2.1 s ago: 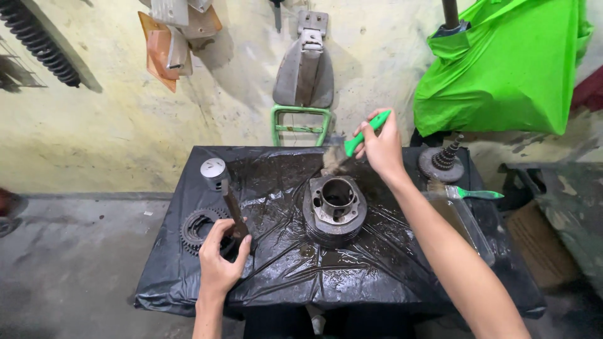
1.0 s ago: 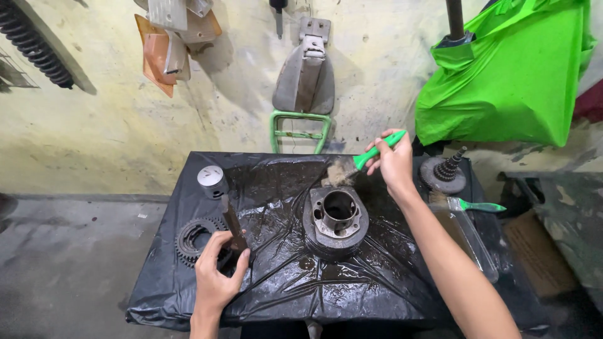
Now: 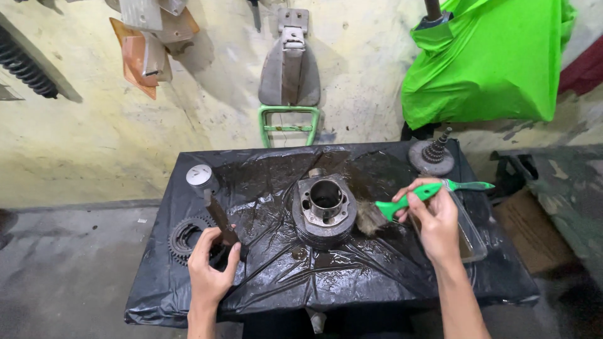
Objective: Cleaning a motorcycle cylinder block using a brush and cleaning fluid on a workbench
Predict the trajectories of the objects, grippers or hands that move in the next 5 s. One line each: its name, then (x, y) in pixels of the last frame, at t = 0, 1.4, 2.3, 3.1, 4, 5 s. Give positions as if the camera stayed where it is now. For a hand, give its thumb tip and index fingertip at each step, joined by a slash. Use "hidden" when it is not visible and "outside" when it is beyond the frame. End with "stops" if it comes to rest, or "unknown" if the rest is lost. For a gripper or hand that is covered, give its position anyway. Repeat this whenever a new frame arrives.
large green-handled paintbrush: (392, 206) (369, 241) (320, 224) (276, 222) (267, 203) (273, 175)
flat dark metal file: (220, 218) (221, 220) (224, 217) (226, 216) (233, 207) (220, 204)
left hand: (236, 243)/(230, 236) (237, 246)/(230, 238) (237, 244)/(229, 234) (237, 243)/(228, 230) (239, 241)/(225, 234) (231, 234)/(214, 233)
right hand: (408, 194)/(413, 188) (392, 241)/(397, 235) (321, 236)/(314, 227) (262, 215)/(267, 209) (255, 192)/(253, 184) (266, 175)/(264, 166)

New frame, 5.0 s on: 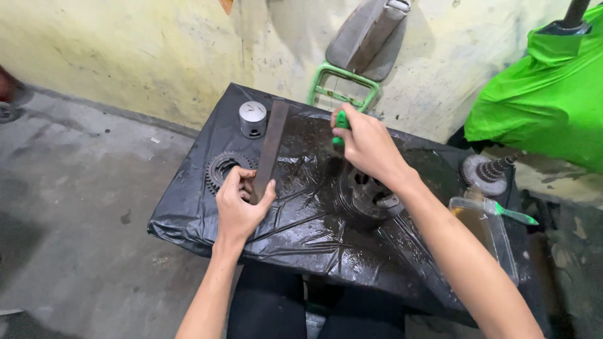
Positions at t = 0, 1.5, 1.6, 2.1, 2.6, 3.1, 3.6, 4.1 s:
large green-handled paintbrush: (339, 137) (324, 154) (318, 167) (332, 192) (349, 225) (417, 260) (448, 247) (428, 251)
right hand: (332, 135)/(334, 125) (319, 160)/(319, 153) (324, 168)/(316, 167) (326, 214)/(323, 195) (347, 255)/(345, 253) (435, 284)/(422, 280) (464, 272)/(454, 268) (456, 268)/(448, 265)

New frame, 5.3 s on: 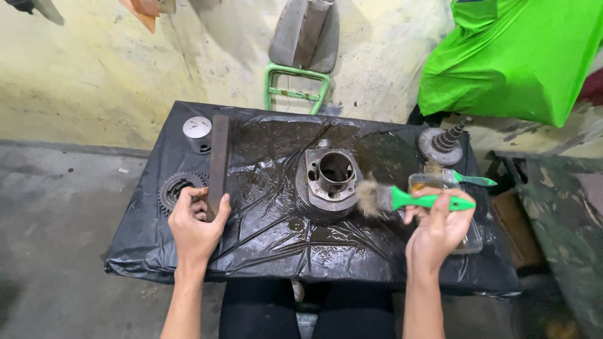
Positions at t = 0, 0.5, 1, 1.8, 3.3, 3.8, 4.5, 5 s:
large green-handled paintbrush: (405, 199) (389, 186) (350, 232) (394, 206) (379, 167) (317, 211) (299, 166) (295, 166)
right hand: (451, 194)/(451, 191) (414, 192)/(412, 194) (380, 244)/(379, 244) (426, 211)/(427, 209) (400, 172)/(399, 173) (329, 222)/(328, 224) (301, 167)/(300, 166) (296, 160)/(296, 161)

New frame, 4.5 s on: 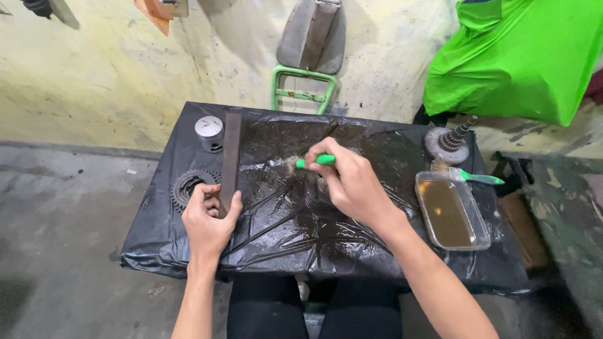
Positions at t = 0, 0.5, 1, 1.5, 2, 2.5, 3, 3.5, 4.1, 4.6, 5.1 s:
large green-handled paintbrush: (307, 163) (304, 163) (308, 169) (312, 176) (313, 170) (311, 170) (311, 163) (310, 160) (307, 141) stops
right hand: (309, 164)/(308, 163) (304, 157)/(305, 158) (305, 159)/(306, 159) (303, 158)/(305, 157) (304, 154)/(306, 153) (301, 151)/(301, 148) (303, 146)/(301, 145) (304, 146)/(303, 145) (306, 133)/(303, 131) (306, 135)/(304, 133) (306, 128)/(305, 127)

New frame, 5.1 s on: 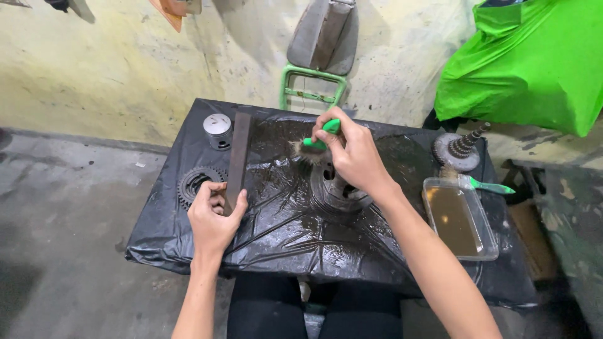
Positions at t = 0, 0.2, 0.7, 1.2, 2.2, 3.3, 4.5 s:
large green-handled paintbrush: (316, 141) (316, 177) (313, 174) (311, 176) (311, 189) (318, 187) (351, 199)
right hand: (315, 130)/(313, 129) (303, 159)/(306, 161) (304, 156)/(304, 156) (303, 161)/(303, 162) (302, 172)/(302, 174) (315, 173)/(312, 175) (364, 202)/(361, 209)

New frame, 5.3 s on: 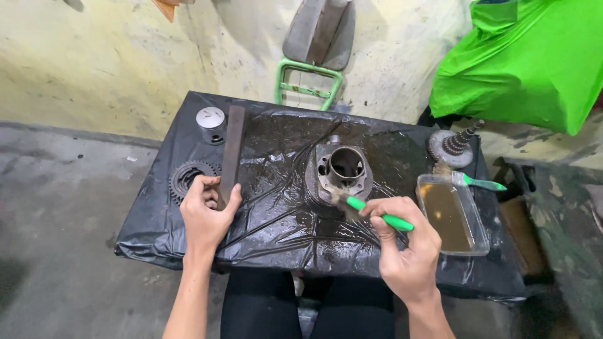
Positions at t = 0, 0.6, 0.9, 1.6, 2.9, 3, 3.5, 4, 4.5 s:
large green-handled paintbrush: (363, 207) (346, 201) (361, 212) (348, 228) (346, 221) (362, 230) (370, 228) (359, 225) (348, 218)
right hand: (377, 215)/(374, 218) (366, 216)/(363, 216) (375, 223)/(377, 221) (362, 239)/(376, 239) (358, 237)/(369, 237) (375, 244)/(388, 247) (386, 243)/(400, 245) (379, 244)/(391, 243) (364, 233)/(373, 232)

